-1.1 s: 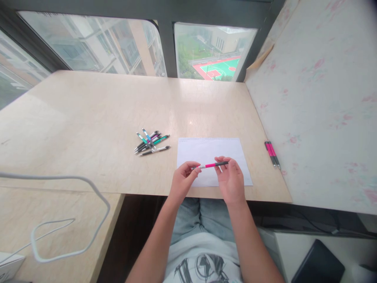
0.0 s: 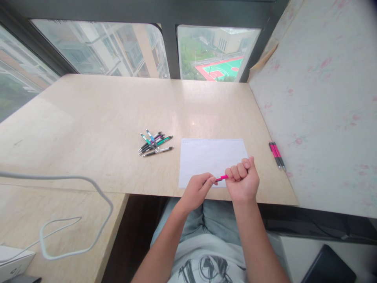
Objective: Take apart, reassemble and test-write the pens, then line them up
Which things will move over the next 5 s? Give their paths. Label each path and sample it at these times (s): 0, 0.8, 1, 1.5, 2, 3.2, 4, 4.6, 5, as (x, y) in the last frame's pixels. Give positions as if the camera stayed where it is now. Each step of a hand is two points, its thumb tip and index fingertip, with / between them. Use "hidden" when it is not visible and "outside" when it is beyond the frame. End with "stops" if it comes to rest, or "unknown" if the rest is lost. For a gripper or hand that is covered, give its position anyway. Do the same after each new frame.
pink pen barrel with black clip: (224, 178) (206, 167) (201, 168) (197, 168) stops
black pen grip section: hidden (222, 169) (218, 171) (215, 170) stops
left hand: (216, 178)/(217, 187) (204, 170)/(205, 165) (204, 171)/(206, 167) (198, 166)/(200, 167) stops
right hand: (251, 156)/(247, 170) (225, 164)/(226, 173) (222, 165)/(224, 177) (222, 165)/(219, 174) (220, 167)/(220, 173) (220, 169)/(218, 173) (219, 170)/(219, 166) (221, 168)/(219, 170) (219, 170)/(218, 162)

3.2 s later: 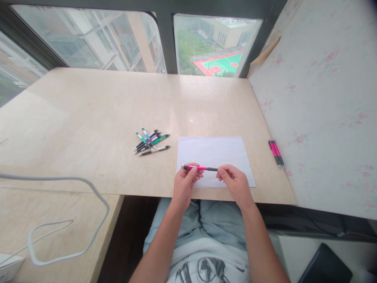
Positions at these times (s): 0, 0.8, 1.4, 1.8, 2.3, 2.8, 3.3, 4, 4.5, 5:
black pen grip section: (213, 169) (214, 168) (213, 169) (213, 168) (211, 167) (220, 166) (239, 164) (230, 145) stops
left hand: (196, 167)/(198, 166) (196, 166)/(198, 165) (197, 167)/(199, 166) (195, 167)/(197, 165) (192, 165)/(194, 164) (195, 167)/(198, 165) (195, 169)/(198, 169) (187, 166)/(192, 166) (189, 166)/(193, 165) (195, 168)/(197, 167)
right hand: (219, 170)/(217, 173) (218, 171)/(217, 166) (220, 168)/(218, 170) (217, 171)/(217, 162) (218, 170)/(216, 168) (228, 167)/(226, 164) (250, 165)/(248, 162) (233, 149)/(233, 151) (229, 157)/(223, 156) (217, 173)/(213, 173)

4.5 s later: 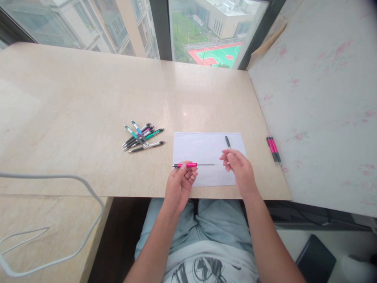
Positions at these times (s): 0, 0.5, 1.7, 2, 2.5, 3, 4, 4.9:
pink pen barrel with black clip: (186, 165) (191, 167) (182, 164) (181, 163) (182, 164) (185, 167) (179, 166) (194, 165)
thin black ink refill: (206, 164) (209, 170) (202, 167) (199, 166) (201, 167) (204, 170) (218, 144) (218, 143)
left hand: (186, 165)/(190, 164) (193, 167)/(195, 166) (185, 164)/(184, 162) (183, 162)/(182, 162) (184, 163)/(184, 162) (191, 165)/(190, 165) (183, 163)/(183, 163) (200, 167)/(202, 163)
right hand: (229, 155)/(222, 153) (216, 172)/(212, 172) (225, 142)/(223, 143) (224, 144)/(222, 144) (226, 152)/(222, 148) (208, 171)/(205, 174) (223, 154)/(222, 157) (205, 166)/(202, 159)

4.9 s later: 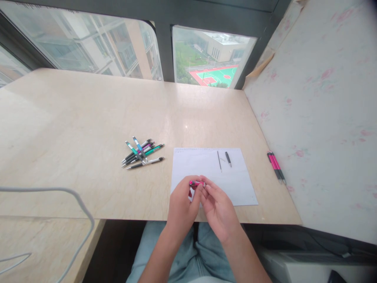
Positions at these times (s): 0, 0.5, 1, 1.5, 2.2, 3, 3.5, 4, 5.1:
pink pen barrel with black clip: (195, 184) (187, 183) (187, 183) (184, 181) (183, 182) (196, 187) (200, 165) (204, 160) (204, 160)
small white pen clicker piece: (204, 185) (210, 182) (215, 177) (218, 164) (213, 158) stops
left hand: (201, 186)/(203, 182) (193, 183)/(196, 183) (190, 183)/(193, 182) (187, 182)/(188, 181) (186, 182)/(188, 181) (201, 190)/(201, 179) (201, 168)/(198, 154) (202, 159)/(205, 153) (210, 203)/(208, 213)
right hand: (206, 185)/(203, 178) (210, 181)/(206, 182) (218, 181)/(213, 178) (219, 165)/(216, 160) (217, 161)/(213, 159) (208, 187)/(204, 181) (213, 188)/(208, 185) (221, 187)/(215, 185) (216, 199)/(215, 210)

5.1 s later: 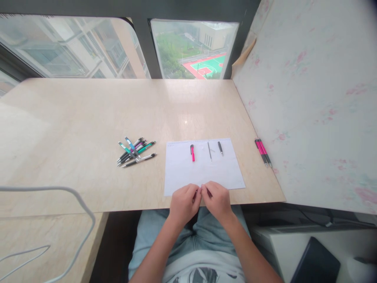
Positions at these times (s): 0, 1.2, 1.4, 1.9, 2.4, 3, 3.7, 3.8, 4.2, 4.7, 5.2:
pink pen barrel with black clip: (193, 153) (193, 153) (193, 153) (193, 148) (186, 159) (188, 167) (186, 171) stops
small white pen clicker piece: (203, 149) (203, 149) (203, 149) (203, 149) (203, 149) (203, 147) (200, 167) (198, 171) (203, 172) (198, 176) (198, 176)
left hand: (199, 191)/(198, 199) (200, 190)/(200, 196) (193, 179)/(195, 173) (195, 152)/(192, 149) (187, 157)/(186, 155) (189, 167)/(187, 167) (185, 170)/(187, 166) (185, 170)/(188, 165) (184, 169)/(185, 167) stops
right hand: (204, 186)/(205, 197) (205, 187)/(205, 197) (206, 186)/(207, 197) (209, 186)/(209, 196) (212, 179)/(209, 186) (205, 148)/(204, 148) (201, 168)/(200, 167) (201, 170)/(200, 170) (203, 175)/(203, 171) (199, 179)/(198, 178) (199, 179)/(200, 178)

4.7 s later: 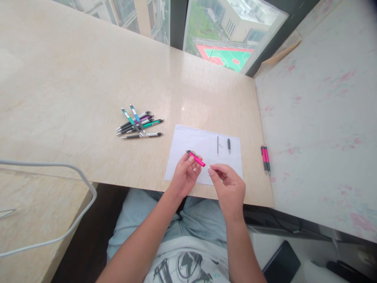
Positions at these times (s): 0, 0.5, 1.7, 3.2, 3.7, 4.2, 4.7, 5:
thin black ink refill: (218, 145) (218, 145) (218, 145) (218, 145) (212, 143) (211, 155) (217, 167) (217, 166)
left hand: (196, 158)/(195, 155) (197, 158)/(195, 155) (198, 160)/(196, 156) (198, 159)/(196, 156) (198, 158)/(196, 155) (196, 158)/(193, 153) (193, 155)/(189, 150) (196, 156)/(192, 152)
right hand: (211, 170)/(209, 169) (211, 170)/(212, 170) (212, 172)/(211, 169) (221, 163)/(220, 161) (220, 152)/(216, 147) (221, 162)/(219, 163) (230, 174)/(228, 173) (230, 175)/(229, 174)

